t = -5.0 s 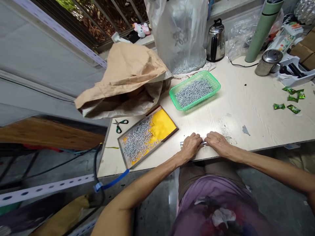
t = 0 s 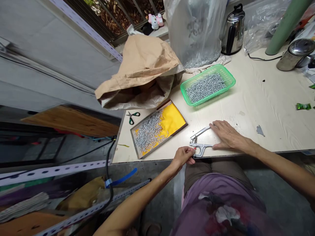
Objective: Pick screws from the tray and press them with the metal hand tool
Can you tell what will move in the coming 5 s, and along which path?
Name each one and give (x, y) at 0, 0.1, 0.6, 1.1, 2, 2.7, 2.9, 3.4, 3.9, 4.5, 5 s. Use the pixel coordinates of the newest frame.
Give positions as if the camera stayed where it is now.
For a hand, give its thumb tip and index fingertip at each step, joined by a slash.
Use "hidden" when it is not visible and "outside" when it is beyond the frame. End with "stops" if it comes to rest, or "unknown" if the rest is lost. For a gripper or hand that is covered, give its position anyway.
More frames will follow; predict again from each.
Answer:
silver metal press pliers: (200, 144) (200, 144) (203, 144) (213, 143) (198, 144) (196, 146) (196, 146) (199, 143) (200, 144) stops
left hand: (198, 149)/(195, 152) (199, 149)/(195, 152) (202, 150)/(200, 143) (212, 146)/(213, 142) (220, 157)/(223, 147) (166, 130)/(166, 133) (166, 132)/(167, 133) (188, 142)/(187, 143) (195, 149)/(193, 152) (197, 150)/(192, 154) (198, 149)/(197, 145)
right hand: (212, 147)/(208, 127) (212, 146)/(209, 129) (216, 146)/(212, 137) (217, 145)/(216, 144) (205, 131)/(205, 132) (184, 95)/(182, 96) (191, 102)/(187, 100) (213, 148)/(213, 151) (214, 148)/(212, 150) (210, 149)/(207, 127) (212, 146)/(205, 136)

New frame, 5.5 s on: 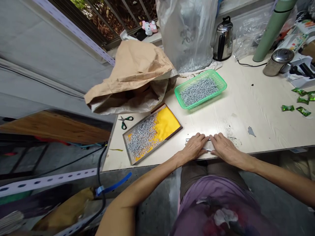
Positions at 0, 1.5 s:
silver metal press pliers: (207, 144) (193, 143)
left hand: (207, 151)/(209, 139) (218, 162)/(215, 154)
right hand: (211, 149)/(209, 140) (180, 146)/(181, 149)

